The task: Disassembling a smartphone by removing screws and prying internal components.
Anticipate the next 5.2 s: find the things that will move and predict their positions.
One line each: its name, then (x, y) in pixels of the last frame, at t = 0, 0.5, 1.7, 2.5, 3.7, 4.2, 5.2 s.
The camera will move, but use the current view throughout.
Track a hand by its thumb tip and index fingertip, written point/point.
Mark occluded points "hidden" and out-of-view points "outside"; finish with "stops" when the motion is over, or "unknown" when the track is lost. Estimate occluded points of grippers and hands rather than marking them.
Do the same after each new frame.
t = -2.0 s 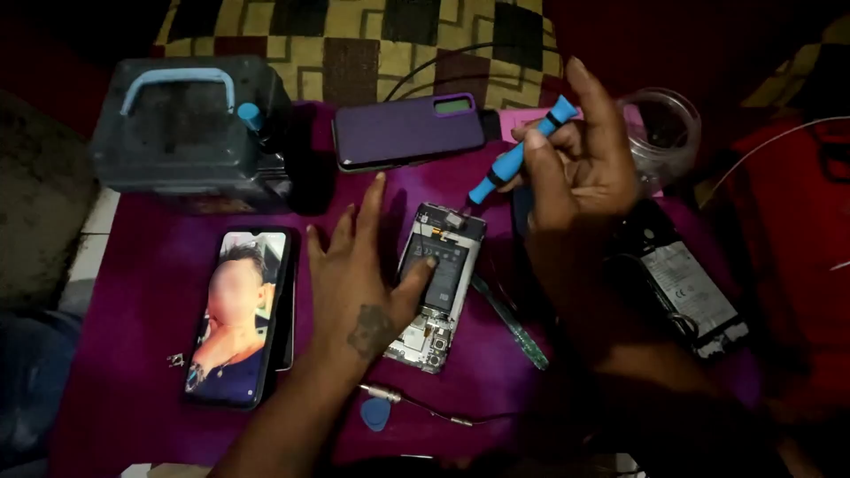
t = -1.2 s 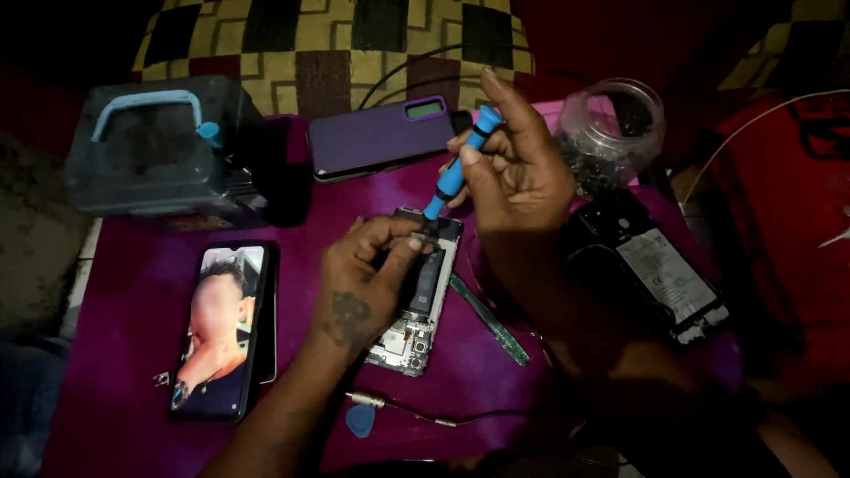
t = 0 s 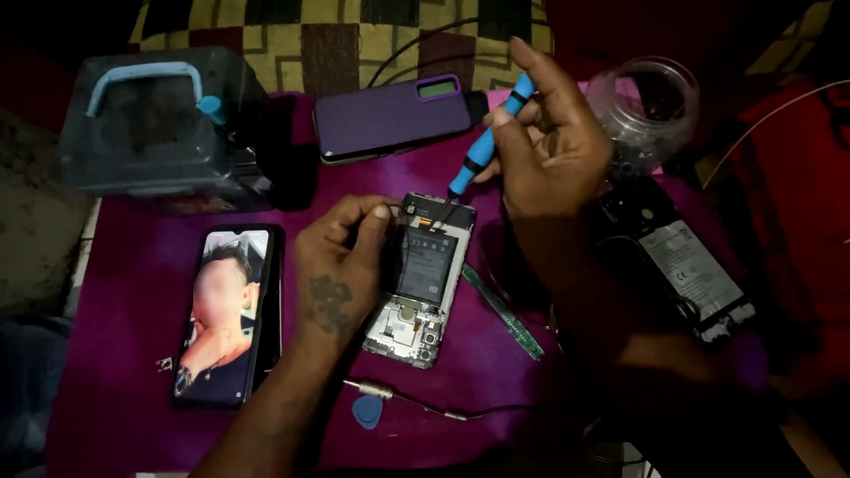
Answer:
blue precision screwdriver: (483, 146) (506, 130) (505, 132) (505, 133) (504, 133) (503, 133) (495, 138)
left hand: (382, 209)/(398, 209) (425, 243)/(425, 238) (438, 271)/(428, 248) (422, 258)/(422, 259) (430, 267)/(420, 246) (457, 272)/(445, 253) (388, 233)/(382, 220)
right hand: (497, 113)/(515, 49) (525, 92)/(551, 29) (522, 96)/(552, 34) (524, 96)/(555, 32) (524, 96)/(549, 42) (522, 97)/(545, 40) (516, 99)/(536, 33)

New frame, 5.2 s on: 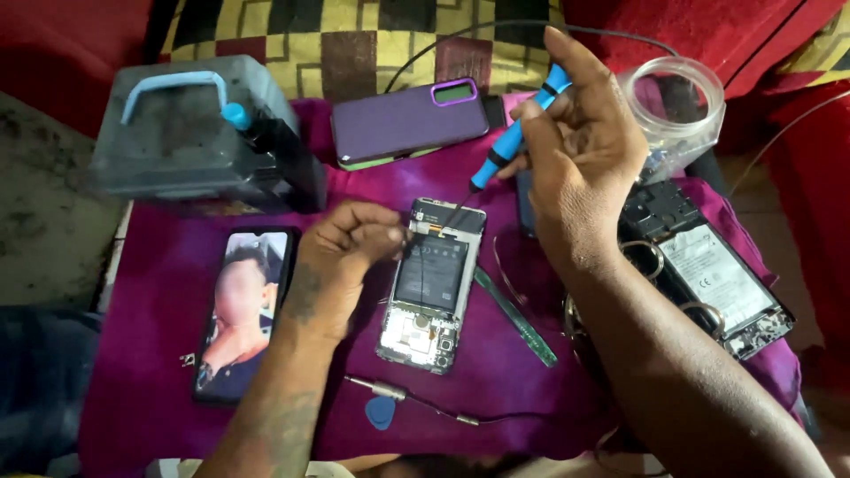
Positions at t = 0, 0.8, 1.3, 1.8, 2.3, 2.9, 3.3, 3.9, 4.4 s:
blue precision screwdriver: (510, 141) (508, 141) (513, 138) (507, 139) (477, 161) (453, 181) (457, 178) (464, 172) (438, 195)
left hand: (403, 235)/(397, 222) (443, 247)/(432, 221) (463, 258)/(440, 225) (421, 236)/(388, 202) (380, 213)/(356, 178) (387, 212)/(367, 180) (386, 212)/(366, 180) (383, 212)/(359, 182) (377, 212)/(356, 186)
right hand: (532, 101)/(552, 35) (525, 97)/(549, 34) (527, 98)/(553, 35) (521, 96)/(545, 34) (502, 134)/(523, 68) (479, 162)/(491, 105) (485, 155)/(493, 103) (496, 152)/(507, 102) (471, 179)/(470, 155)

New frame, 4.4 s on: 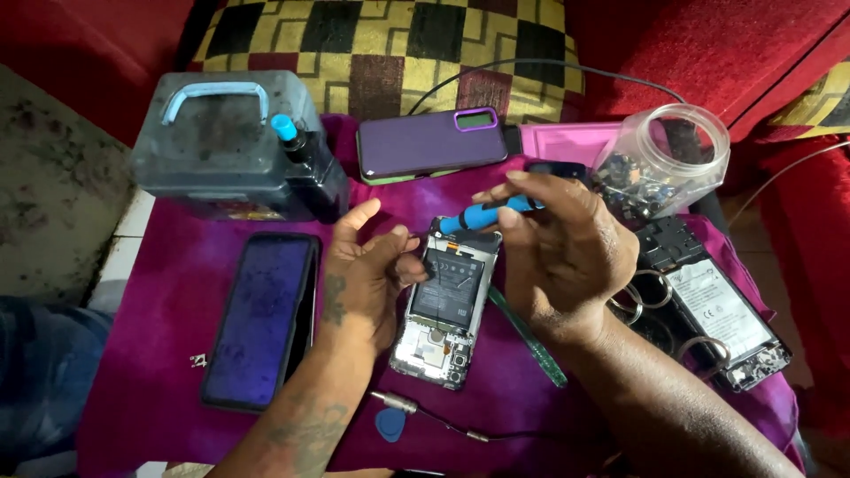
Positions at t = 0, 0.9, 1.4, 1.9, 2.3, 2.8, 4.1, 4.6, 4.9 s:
right hand: (513, 203)/(515, 182) (514, 197)/(517, 175) (525, 195)/(533, 165) (521, 196)/(527, 171) (518, 199)/(525, 176) (508, 205)/(512, 192) (501, 209)/(506, 200) (498, 213)/(499, 203) (497, 215)/(499, 204)

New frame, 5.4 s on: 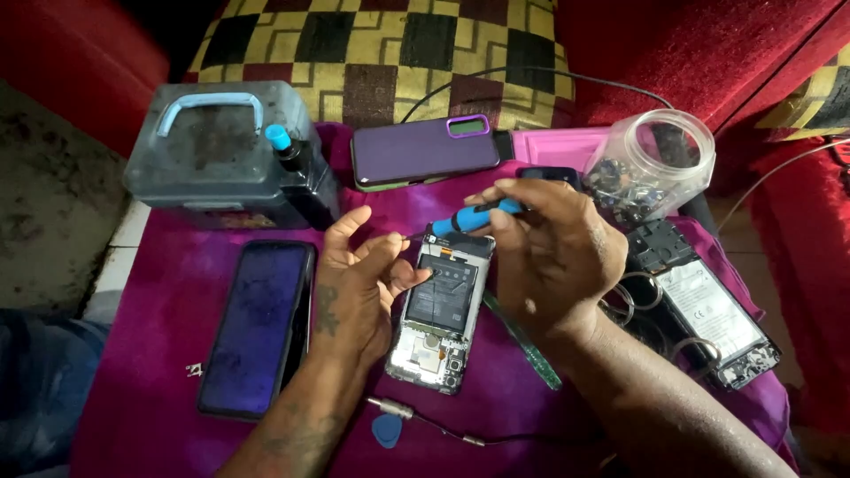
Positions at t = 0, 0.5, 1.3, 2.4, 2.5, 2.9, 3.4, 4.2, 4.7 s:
blue precision screwdriver: (473, 218) (478, 212) (486, 210) (530, 172) (533, 170) (545, 163) (555, 160) (554, 161) (530, 179)
opened smartphone with exposed black battery: (440, 308) (440, 308) (440, 308) (440, 308) (440, 308) (440, 308) (431, 304) (417, 286) (410, 265)
left hand: (396, 237)/(369, 209) (404, 241)/(370, 207) (393, 232)/(372, 203) (424, 250)/(395, 196) (441, 260)/(402, 196) (470, 286)/(430, 200) (432, 261)/(408, 211) (412, 263)/(393, 219) (395, 259)/(363, 224)
right hand: (500, 208)/(507, 191) (498, 206)/(514, 162) (510, 200)/(527, 158) (552, 150)/(589, 99) (553, 147)/(592, 98) (567, 141)/(603, 90) (576, 140)/(615, 87) (575, 142)/(620, 87) (550, 153)/(583, 98)

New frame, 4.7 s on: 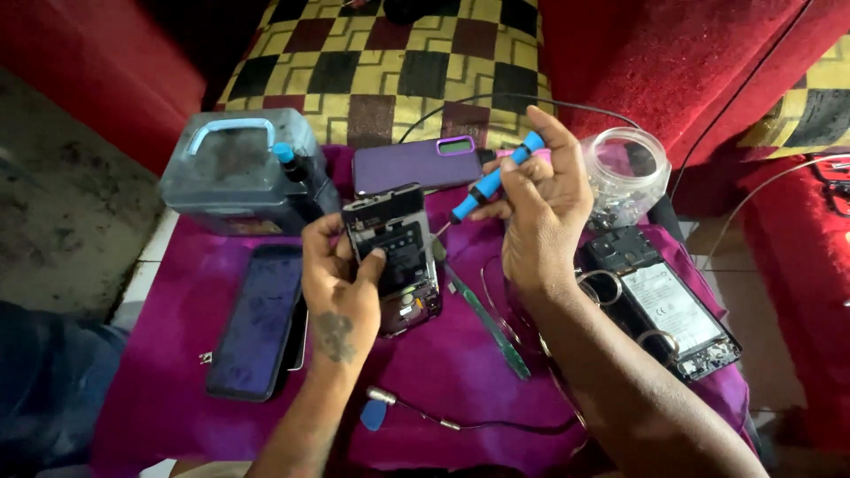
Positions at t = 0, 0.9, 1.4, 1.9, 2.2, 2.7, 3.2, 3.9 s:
blue precision screwdriver: (490, 183) (447, 223) (445, 227) (446, 226) (448, 222) (449, 214) (450, 216) (476, 188)
opened smartphone with exposed black battery: (393, 260) (404, 250) (395, 245) (376, 247) (377, 250) (370, 251) (368, 257) (375, 257)
left hand: (380, 255)/(352, 223) (390, 237)/(377, 203) (385, 242)/(362, 192) (368, 247)/(332, 197) (370, 249)/(333, 194) (364, 251)/(330, 195) (358, 254)/(320, 192) (366, 247)/(324, 188)
right hand: (504, 160)/(531, 115) (450, 200)/(450, 171) (451, 207)/(443, 174) (448, 199)/(449, 171) (448, 197)/(452, 167) (456, 193)/(467, 156) (459, 197)/(468, 160) (494, 175)/(520, 137)

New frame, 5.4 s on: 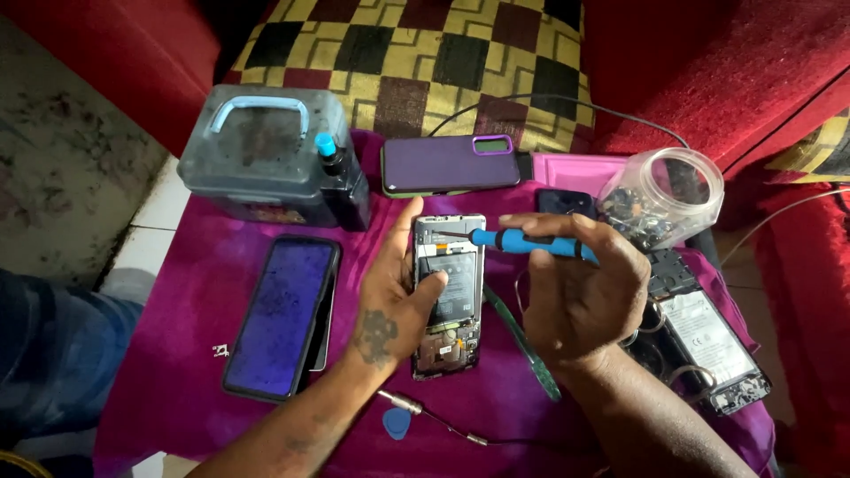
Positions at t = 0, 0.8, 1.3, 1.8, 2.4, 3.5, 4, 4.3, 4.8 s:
blue precision screwdriver: (518, 242) (542, 234) (537, 232) (533, 233) (530, 230) (528, 230) (524, 230) (525, 232) (553, 235)
opened smartphone with exposed black battery: (448, 293) (424, 274) stops
left hand: (444, 275)/(418, 201) (419, 259)/(389, 196) stops
right hand: (546, 251)/(585, 227) (566, 247)/(614, 218) (561, 244)/(603, 214) (557, 245)/(584, 214) (553, 243)/(582, 213) (548, 242)/(573, 215) (532, 231)/(559, 218) (533, 238)/(576, 216) (568, 233)/(632, 203)

